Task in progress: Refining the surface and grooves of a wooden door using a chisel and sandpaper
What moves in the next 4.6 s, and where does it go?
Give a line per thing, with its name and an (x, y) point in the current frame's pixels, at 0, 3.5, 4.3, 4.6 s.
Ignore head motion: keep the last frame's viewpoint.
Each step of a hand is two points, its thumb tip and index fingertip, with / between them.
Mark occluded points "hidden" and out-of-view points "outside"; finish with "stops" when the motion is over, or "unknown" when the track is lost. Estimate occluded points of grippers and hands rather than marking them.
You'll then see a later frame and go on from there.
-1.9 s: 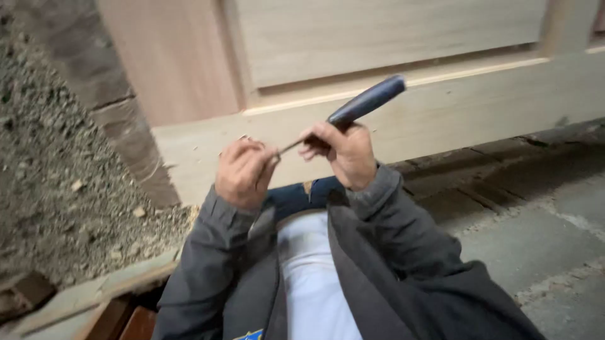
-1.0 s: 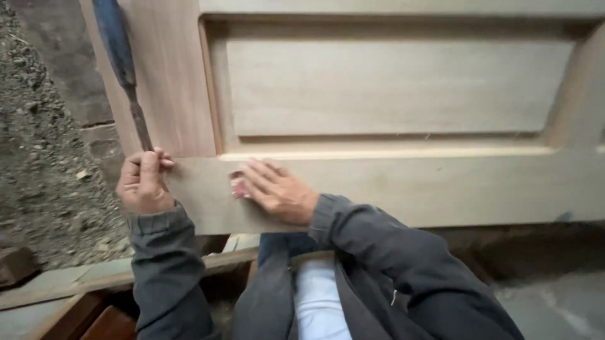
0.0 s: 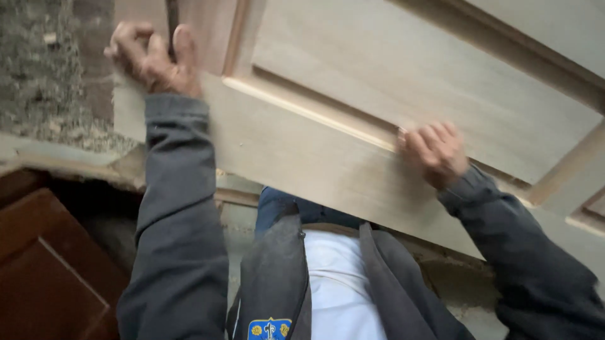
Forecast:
folded reddish sandpaper: (402, 135) (453, 162) (310, 106) (305, 100)
left hand: (184, 31)/(171, 49) (151, 47)/(151, 48) (155, 40)/(148, 24) (169, 49)/(156, 56)
right hand: (402, 134)/(412, 140) (458, 167)/(455, 161) (313, 115)/(307, 108) (309, 104)/(311, 110)

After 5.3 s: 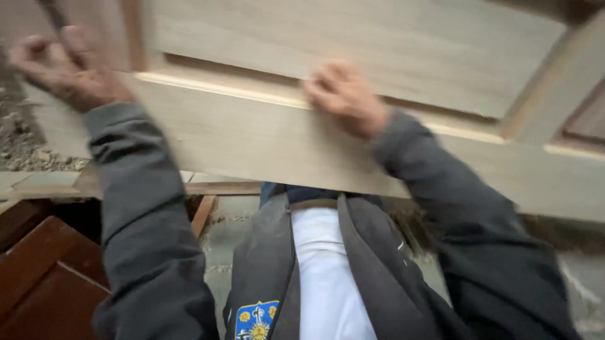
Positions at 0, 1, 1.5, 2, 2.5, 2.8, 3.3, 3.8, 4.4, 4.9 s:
chisel with blue handle: (52, 13) hidden hidden hidden hidden hidden (143, 65) (139, 58) (116, 39) (126, 64)
folded reddish sandpaper: (308, 87) (454, 118) (432, 109) (422, 110) (344, 110) (472, 125) (201, 63) (494, 129) (464, 122) (183, 73)
left hand: (66, 34)/(45, 42) (154, 82)/(136, 80) (162, 80)/(149, 71) unknown
right hand: (317, 90)/(306, 87) (460, 123)/(460, 117) (438, 116)/(435, 109) (426, 114)/(430, 118) (361, 104)/(352, 101) (461, 119)/(469, 126) (223, 79)/(208, 69) (490, 124)/(492, 129) (463, 117)/(463, 118) (198, 74)/(187, 63)

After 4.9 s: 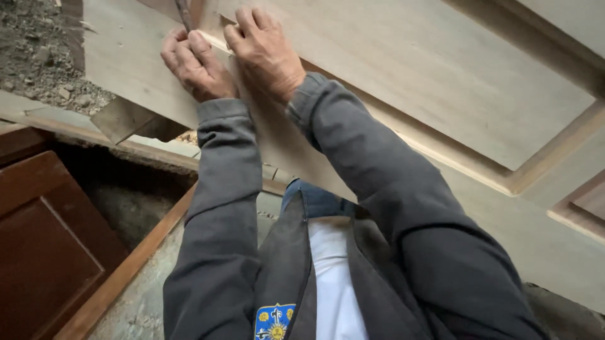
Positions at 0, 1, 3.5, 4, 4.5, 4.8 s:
chisel with blue handle: (183, 12) outside hidden (176, 13) outside outside
folded reddish sandpaper: (230, 40) (428, 138) (560, 205) (563, 189) stops
left hand: (191, 38)/(198, 42) (177, 47)/(162, 29) unknown
right hand: (243, 44)/(238, 31) (445, 146)/(436, 142) (600, 202)/(602, 195) (459, 192)/(486, 168) (413, 145)/(418, 121) (292, 101)/(292, 71)

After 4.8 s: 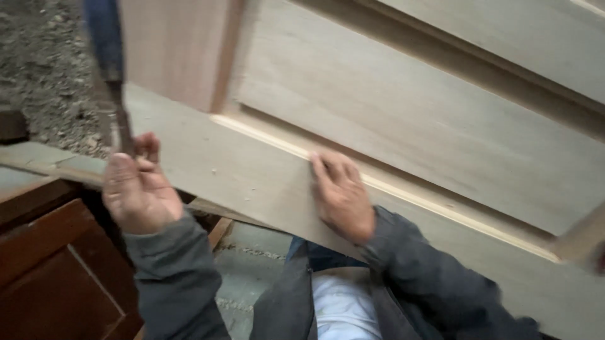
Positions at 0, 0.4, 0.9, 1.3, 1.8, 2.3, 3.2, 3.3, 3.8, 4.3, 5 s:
chisel with blue handle: (112, 79) (11, 92) (17, 66) (22, 64) outside outside outside outside outside outside outside
folded reddish sandpaper: (600, 258) (600, 258) (600, 258) (600, 258) (600, 258) (600, 258) (600, 258) (597, 255) (584, 244) (554, 217) (540, 212)
left hand: (121, 158)/(135, 151) (41, 186)/(74, 183) (38, 166)/(83, 173) (39, 161)/(91, 169) (10, 170)/(77, 179) outside/(53, 172) (213, 80)/(227, 83) (222, 44)/(238, 59) (229, 13)/(231, 36) (266, 37)/(252, 22) (400, 46)/(368, 23)
right hand: (314, 182)/(314, 155) (237, 192)/(213, 159) (225, 157)/(189, 145) (232, 118)/(205, 92) (185, 160)/(131, 99) (139, 220)/(148, 201) (579, 213)/outside (591, 233)/outside (585, 246)/outside (578, 230)/(573, 250) (575, 232)/(576, 225)

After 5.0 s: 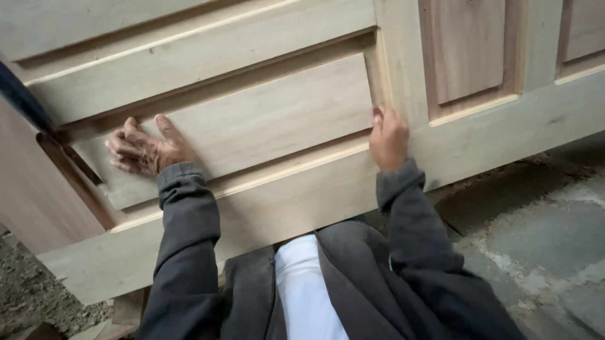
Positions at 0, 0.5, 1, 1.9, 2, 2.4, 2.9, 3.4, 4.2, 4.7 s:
folded reddish sandpaper: (378, 113) (376, 108) (374, 106) (375, 79) (376, 78) (375, 79) (374, 86) (377, 104) (372, 84) (376, 93)
right hand: (377, 118)/(379, 112) (379, 116)/(377, 113) (379, 110)/(376, 109) (373, 86)/(372, 81) (375, 83)/(374, 83) (372, 85)/(375, 84) (375, 92)/(375, 93) (373, 110)/(376, 104) (377, 91)/(374, 96) (379, 100)/(374, 92)

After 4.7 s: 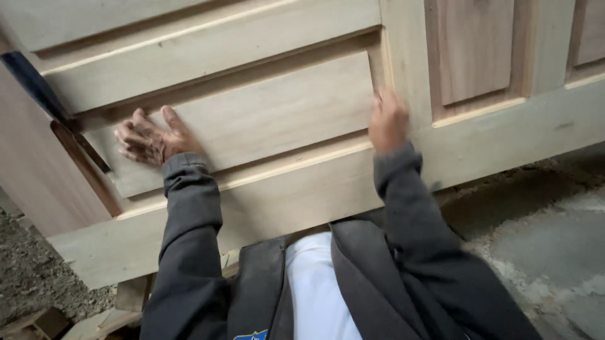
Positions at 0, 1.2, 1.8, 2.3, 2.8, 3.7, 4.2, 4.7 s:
folded reddish sandpaper: (378, 95) (371, 66) (371, 50) (381, 112) (377, 98) (373, 55) stops
right hand: (380, 102)/(375, 94) (371, 71)/(372, 63) (371, 51)/(371, 53) (385, 117)/(379, 109) (376, 103)/(375, 103) (373, 64)/(372, 56) (374, 64)/(374, 55) (372, 59)/(371, 56)

